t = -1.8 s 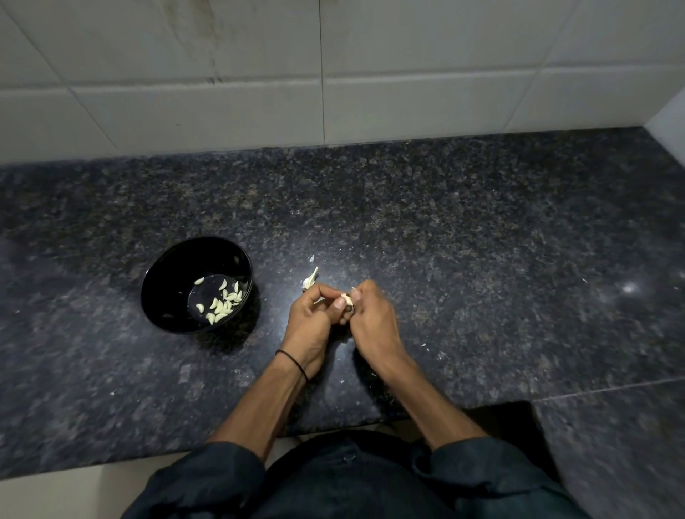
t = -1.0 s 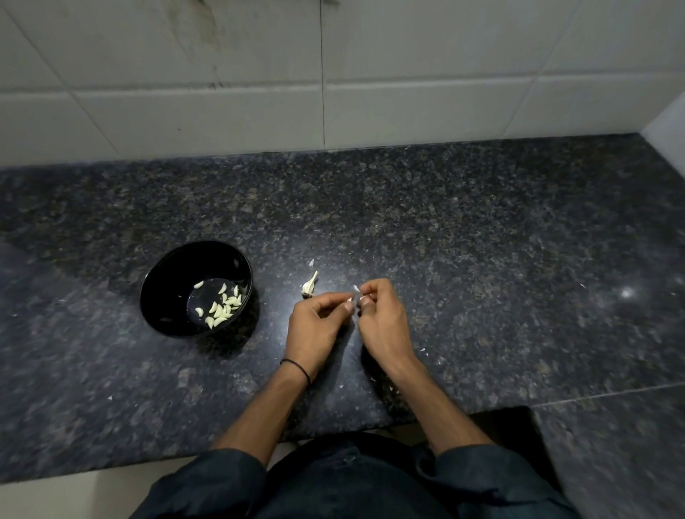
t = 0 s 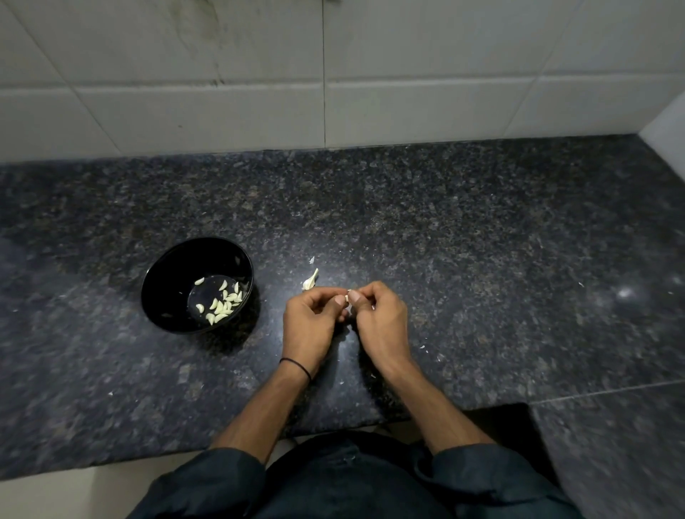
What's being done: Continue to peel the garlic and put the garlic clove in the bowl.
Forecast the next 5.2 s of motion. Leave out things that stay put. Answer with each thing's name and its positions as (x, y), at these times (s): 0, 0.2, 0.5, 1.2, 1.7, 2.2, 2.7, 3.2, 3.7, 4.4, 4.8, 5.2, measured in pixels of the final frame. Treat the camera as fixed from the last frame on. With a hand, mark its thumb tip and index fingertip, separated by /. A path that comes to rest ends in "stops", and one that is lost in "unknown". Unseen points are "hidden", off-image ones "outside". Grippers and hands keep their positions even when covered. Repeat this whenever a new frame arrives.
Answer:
garlic clove: (348, 301) (354, 300) (357, 300) (349, 303) (345, 299) (342, 300) (344, 305) (346, 308) (345, 306) (345, 303) (296, 311) (291, 314)
bunch of papery garlic skins: hidden hidden hidden hidden hidden hidden hidden hidden hidden hidden (345, 317) (361, 322)
left hand: (340, 300)/(348, 296) (343, 302)/(353, 297) (349, 305)/(358, 299) (343, 298)/(348, 296) (342, 302)/(345, 291) (342, 303)/(344, 289) (344, 308)/(343, 293) (343, 315)/(345, 293) (343, 308)/(349, 291) (345, 305)/(348, 301) (296, 314)/(293, 314) (287, 327)/(283, 314)
right hand: (354, 291)/(354, 302) (363, 292)/(360, 309) (368, 292)/(363, 310) (355, 296)/(350, 303) (357, 293)/(355, 301) (361, 295)/(357, 300) (361, 301)/(363, 306) (346, 299)/(348, 310) (364, 295)/(362, 297) (350, 296)/(350, 298) (355, 291)/(350, 283) (365, 344)/(350, 329)

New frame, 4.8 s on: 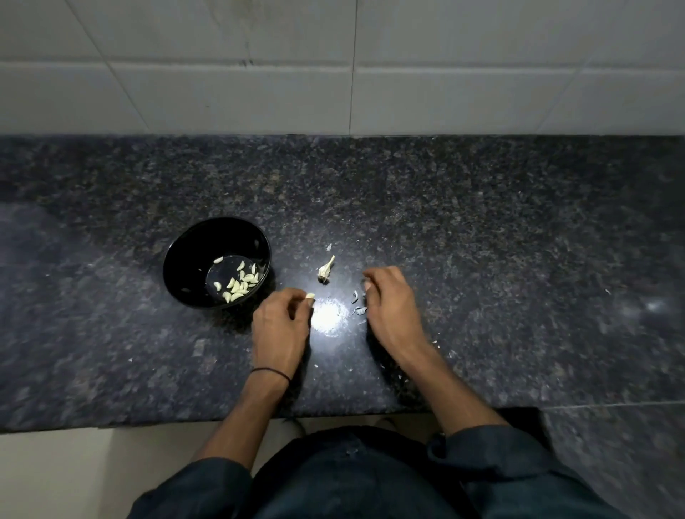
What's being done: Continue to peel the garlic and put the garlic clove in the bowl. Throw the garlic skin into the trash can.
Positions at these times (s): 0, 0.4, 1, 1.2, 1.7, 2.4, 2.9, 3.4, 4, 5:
bunch of papery garlic skins: (359, 306) (374, 312) (397, 321) (405, 324) (425, 353) outside outside hidden hidden hidden
left hand: (310, 299)/(307, 299) (300, 311)/(297, 298) (324, 346)/(329, 339) (338, 334)/(344, 330) (360, 346)/(369, 346) outside outside outside outside outside
right hand: (370, 280)/(365, 273) (377, 335)/(362, 318) (395, 320)/(382, 324) (408, 316)/(401, 311) (426, 350)/(430, 342) outside outside outside outside outside

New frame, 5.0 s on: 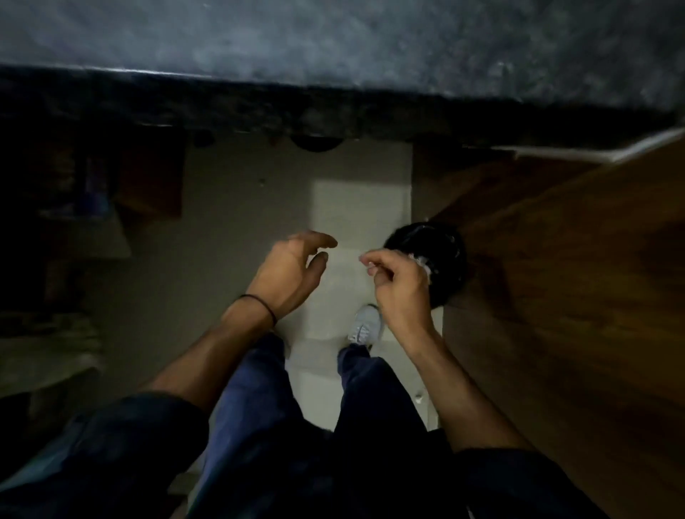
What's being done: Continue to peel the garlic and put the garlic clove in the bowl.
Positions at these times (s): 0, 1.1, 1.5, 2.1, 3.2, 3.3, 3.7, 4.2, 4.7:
left hand: (322, 254)/(335, 243) outside outside outside outside outside outside outside outside
right hand: (381, 274)/(362, 261) outside outside outside outside outside outside outside outside

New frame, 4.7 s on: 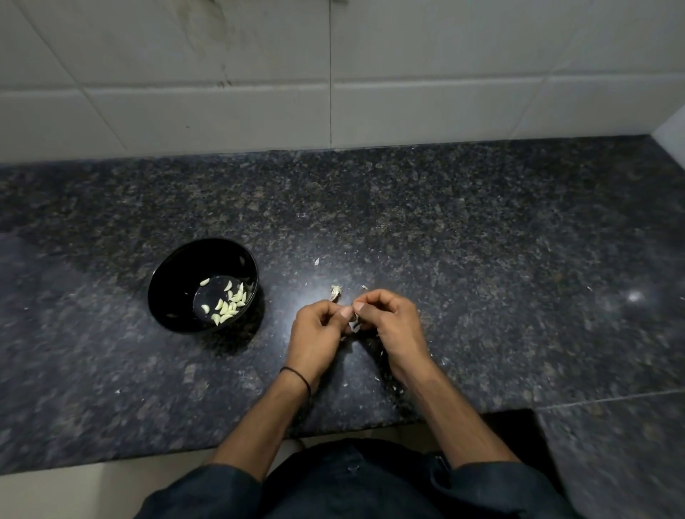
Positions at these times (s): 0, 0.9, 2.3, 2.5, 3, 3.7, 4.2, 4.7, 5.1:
garlic clove: (354, 312) (349, 312) (356, 309) (357, 308) (357, 312) (368, 306) (363, 305) (356, 306) (355, 309)
left hand: (347, 308)/(351, 323) (345, 314)/(346, 319) (345, 308)/(345, 324) (348, 304)/(353, 320) (352, 305)/(351, 324) (350, 322)/(356, 317) (359, 310)/(365, 311) (349, 307)/(354, 310) (350, 303)/(355, 312)
right hand: (356, 307)/(354, 308) (352, 315)/(351, 311) (365, 304)/(367, 310) (369, 301)/(368, 309) (362, 296)/(369, 318) (380, 305)/(368, 298) (372, 301)/(364, 301) (374, 309)/(363, 298) (361, 305)/(362, 315)

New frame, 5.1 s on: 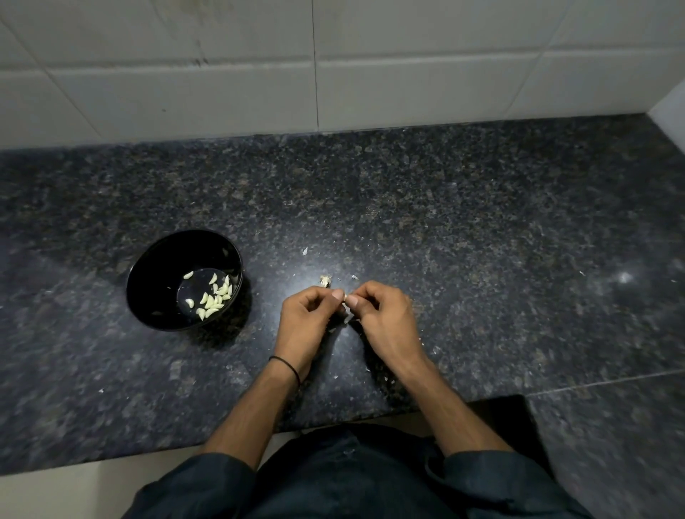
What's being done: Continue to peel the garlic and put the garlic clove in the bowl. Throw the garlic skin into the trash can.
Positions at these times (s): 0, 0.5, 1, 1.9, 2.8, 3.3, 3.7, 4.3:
garlic clove: (344, 301) (341, 304) (340, 303) (328, 301) (296, 302) stops
left hand: (339, 294)/(344, 303) (333, 300)/(341, 308) (335, 299)/(347, 300) (317, 300)/(332, 291) (288, 305)/(296, 298) (289, 307)/(296, 299) (286, 318)/(290, 306) (303, 347)/(302, 334)
right hand: (350, 296)/(351, 306) (348, 301)/(343, 316) (346, 297)/(346, 318) (353, 298)/(360, 307) (361, 302)/(366, 297) (370, 283)/(352, 268) (359, 338)/(347, 314) (388, 347)/(378, 345)

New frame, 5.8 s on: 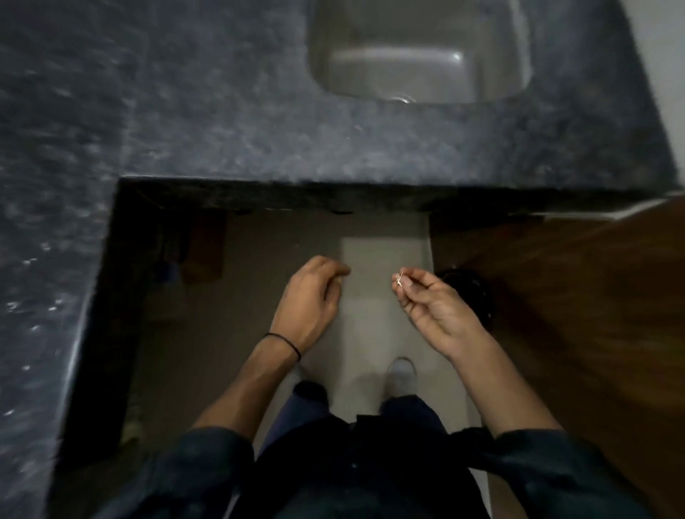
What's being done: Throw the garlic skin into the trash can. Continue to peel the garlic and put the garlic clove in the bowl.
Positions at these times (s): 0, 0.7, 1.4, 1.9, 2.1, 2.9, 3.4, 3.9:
bunch of papery garlic skins: (399, 280) (473, 321) hidden hidden hidden hidden hidden hidden
left hand: (335, 280)/(346, 274) (446, 317)/(450, 318) (436, 306)/(442, 305) (434, 307)/(441, 299) (436, 309)/(443, 302) (417, 307)/(423, 300) (193, 384)/(198, 362) outside
right hand: (402, 285)/(402, 272) (473, 330)/(473, 323) (457, 315)/(454, 315) (461, 313)/(457, 312) (458, 318)/(454, 312) (449, 319)/(439, 310) (251, 344)/(233, 346) outside

